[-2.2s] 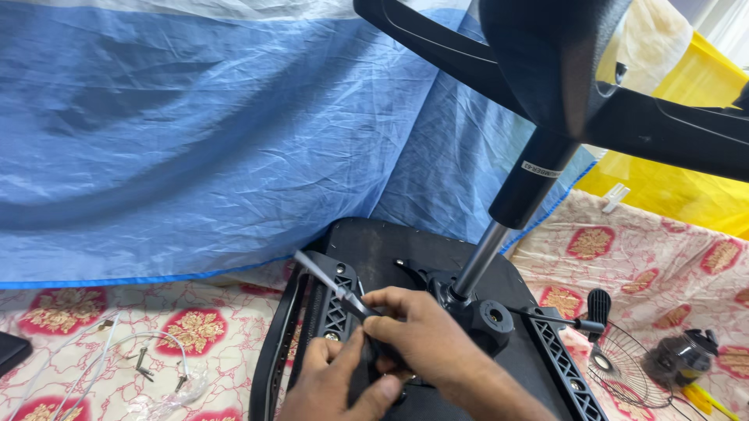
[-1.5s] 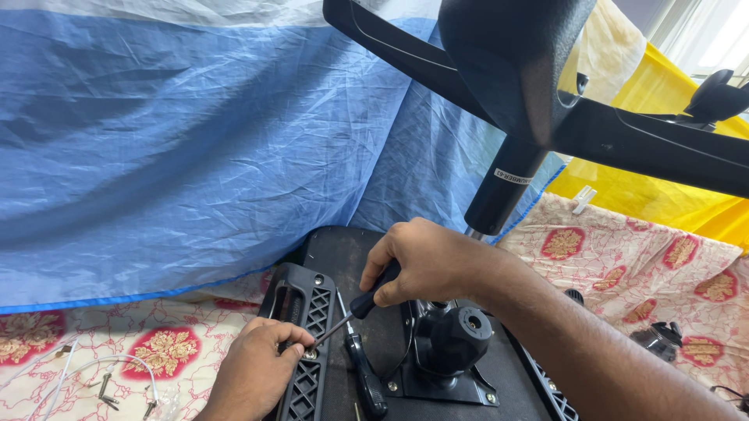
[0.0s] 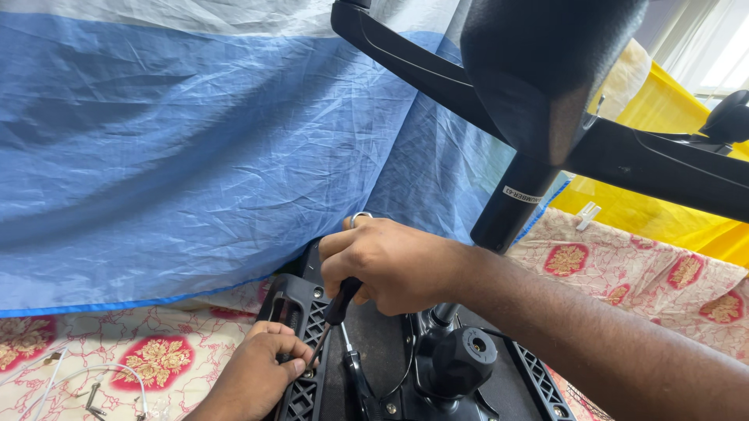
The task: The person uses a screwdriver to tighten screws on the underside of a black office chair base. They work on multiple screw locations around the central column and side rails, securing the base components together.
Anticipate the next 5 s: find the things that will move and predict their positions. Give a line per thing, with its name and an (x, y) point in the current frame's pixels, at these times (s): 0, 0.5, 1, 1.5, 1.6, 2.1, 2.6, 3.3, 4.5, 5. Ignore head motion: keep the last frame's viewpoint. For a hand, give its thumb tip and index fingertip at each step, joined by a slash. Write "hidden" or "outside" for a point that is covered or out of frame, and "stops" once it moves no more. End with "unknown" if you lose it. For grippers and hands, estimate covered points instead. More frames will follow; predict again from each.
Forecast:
left hand: (308, 365)/(310, 361) (314, 365)/(317, 369) (313, 368)/(317, 367) (311, 368)/(313, 357) (311, 364)/(311, 352) (309, 353)/(315, 344) (316, 352)/(328, 344) (316, 351)/(326, 341) (327, 341)/(334, 338) (312, 362)/(317, 345)
right hand: (362, 306)/(340, 299) (322, 266)/(305, 262) (334, 265)/(328, 249) (351, 244)/(333, 248) (339, 248)/(324, 245) (333, 269)/(331, 244) (359, 276)/(330, 257) (328, 251)/(330, 233) (356, 253)/(347, 228) (357, 260)/(336, 244)

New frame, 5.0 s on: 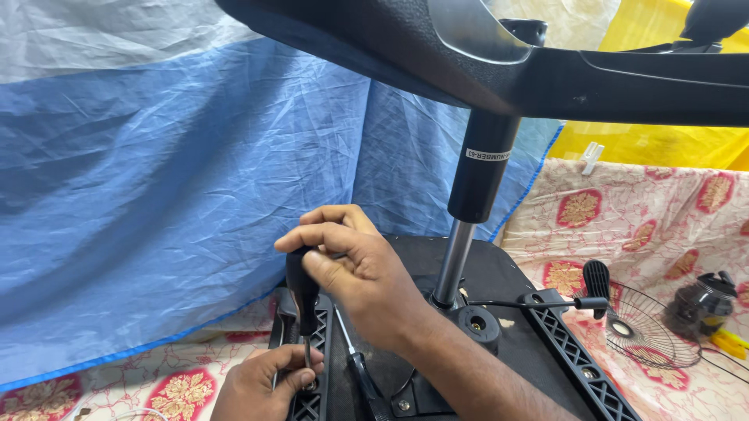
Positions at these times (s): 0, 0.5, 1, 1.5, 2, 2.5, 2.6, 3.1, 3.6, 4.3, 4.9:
screwdriver with rounded black handle: (307, 311) (309, 303) (310, 308) (319, 308) (315, 304) (307, 304) (310, 303) (327, 311) (333, 318) (332, 301) (325, 306)
left hand: (313, 369)/(317, 350) (320, 382)/(315, 358) (320, 379)/(313, 362) (320, 383)/(314, 366) (325, 384)/(315, 369) (310, 380)/(307, 359) (305, 382)/(306, 362) (298, 379)/(295, 372) (301, 377)/(288, 355) (310, 373)/(321, 364) (315, 372)/(323, 373)
right hand: (305, 261)/(283, 248) (303, 263)/(297, 242) (291, 272)/(297, 244) (318, 270)/(309, 248) (325, 263)/(310, 243) (315, 263)/(303, 233) (313, 257)/(292, 239) (348, 267)/(329, 249) (345, 216)/(339, 269) (338, 192)/(325, 234) (318, 215)/(317, 235)

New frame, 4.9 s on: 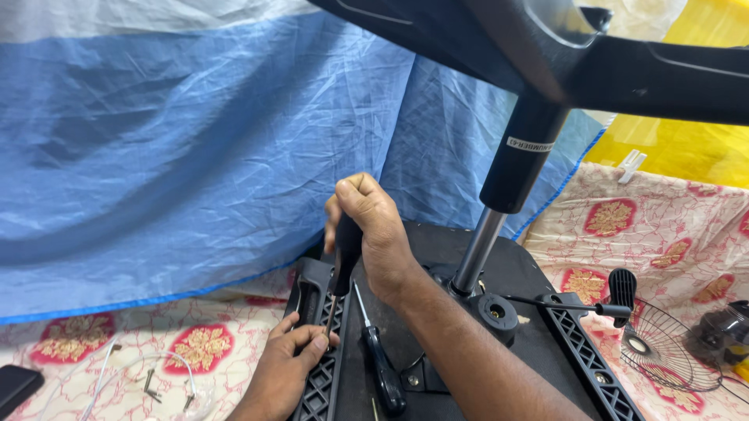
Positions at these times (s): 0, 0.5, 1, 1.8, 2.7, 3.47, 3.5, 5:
left hand: (324, 340)/(332, 343) (326, 335)/(335, 334) (327, 335)/(341, 331) (321, 342)/(337, 329) (324, 339)/(338, 335) (323, 342)/(336, 338) (322, 342)/(336, 337) (332, 328)/(342, 323)
right hand: (347, 184)/(343, 204) (367, 190)/(339, 195) (352, 200)/(338, 198) (388, 183)/(376, 222) (328, 204)/(316, 201) (362, 208)/(339, 211) (362, 209)/(339, 213) (343, 177)/(332, 192)

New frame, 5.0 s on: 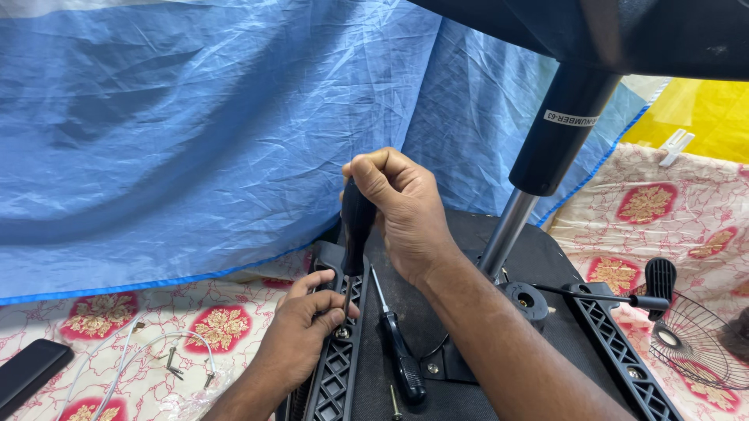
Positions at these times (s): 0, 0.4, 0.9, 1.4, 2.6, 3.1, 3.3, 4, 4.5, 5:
screwdriver with rounded black handle: (353, 254) (369, 261) (356, 251) (356, 257) (359, 260) (352, 260) stops
left hand: (345, 315)/(355, 310) (346, 311)/(364, 300) (349, 304)/(350, 293) (349, 305)/(358, 299) (356, 331)/(352, 319) (357, 337)/(349, 328) (354, 339)/(348, 326) (347, 342)/(346, 324) (347, 339)/(344, 323) (345, 336)/(347, 326)
right hand: (359, 155)/(346, 172) (402, 144)/(376, 182) (393, 148)/(363, 177) (357, 168)/(330, 174) (362, 169)/(355, 166) (363, 164)/(348, 179) (374, 161)/(354, 180) (356, 165)/(338, 174) (358, 176)/(337, 179) (347, 188)/(353, 181)

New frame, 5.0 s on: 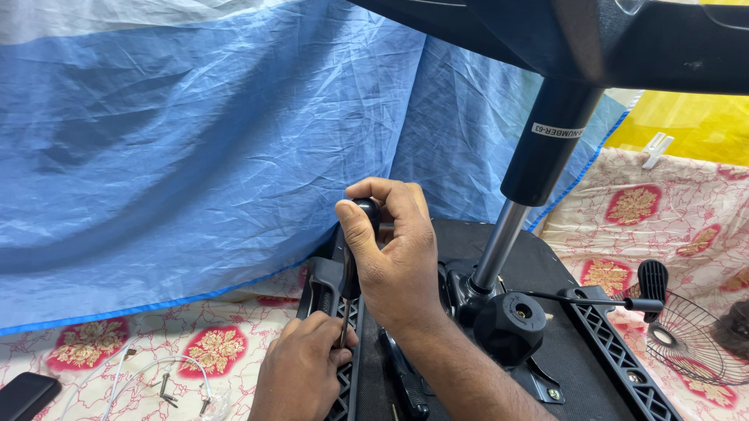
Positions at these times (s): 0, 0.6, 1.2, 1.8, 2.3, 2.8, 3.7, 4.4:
left hand: (348, 353)/(350, 342) (348, 355)/(350, 342) (350, 357)/(349, 341) (350, 356)/(348, 343) (349, 358)/(348, 345) (358, 352)/(341, 341) (350, 353)/(337, 342) (350, 357)/(333, 350)
right hand: (343, 206)/(349, 199) (346, 210)/(347, 201) (362, 212)/(333, 197) (371, 201)/(356, 190) (365, 205)/(353, 196) (367, 206)/(360, 200) (350, 218)/(373, 209) (357, 207)/(363, 197)

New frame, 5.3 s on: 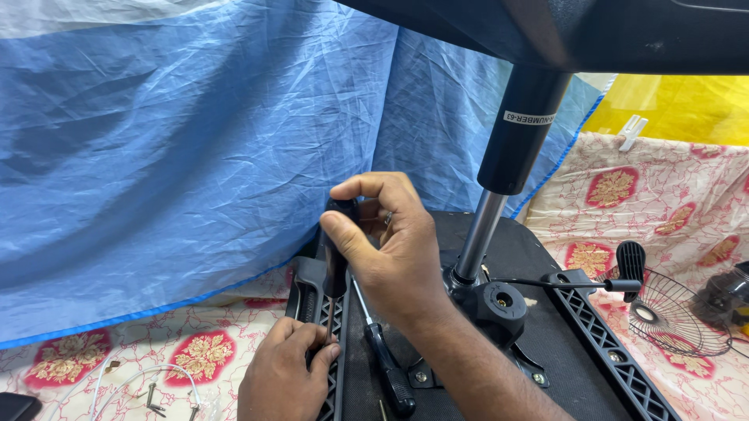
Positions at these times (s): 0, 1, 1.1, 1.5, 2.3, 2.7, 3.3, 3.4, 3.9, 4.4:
right hand: (329, 219)/(338, 201) (315, 208)/(334, 195) (321, 201)/(329, 186) (329, 201)/(317, 189) (297, 209)/(324, 190) (293, 213)/(312, 192) (308, 218)/(315, 202) (308, 216)/(315, 201) (298, 225)/(313, 209) (297, 222)/(293, 198)

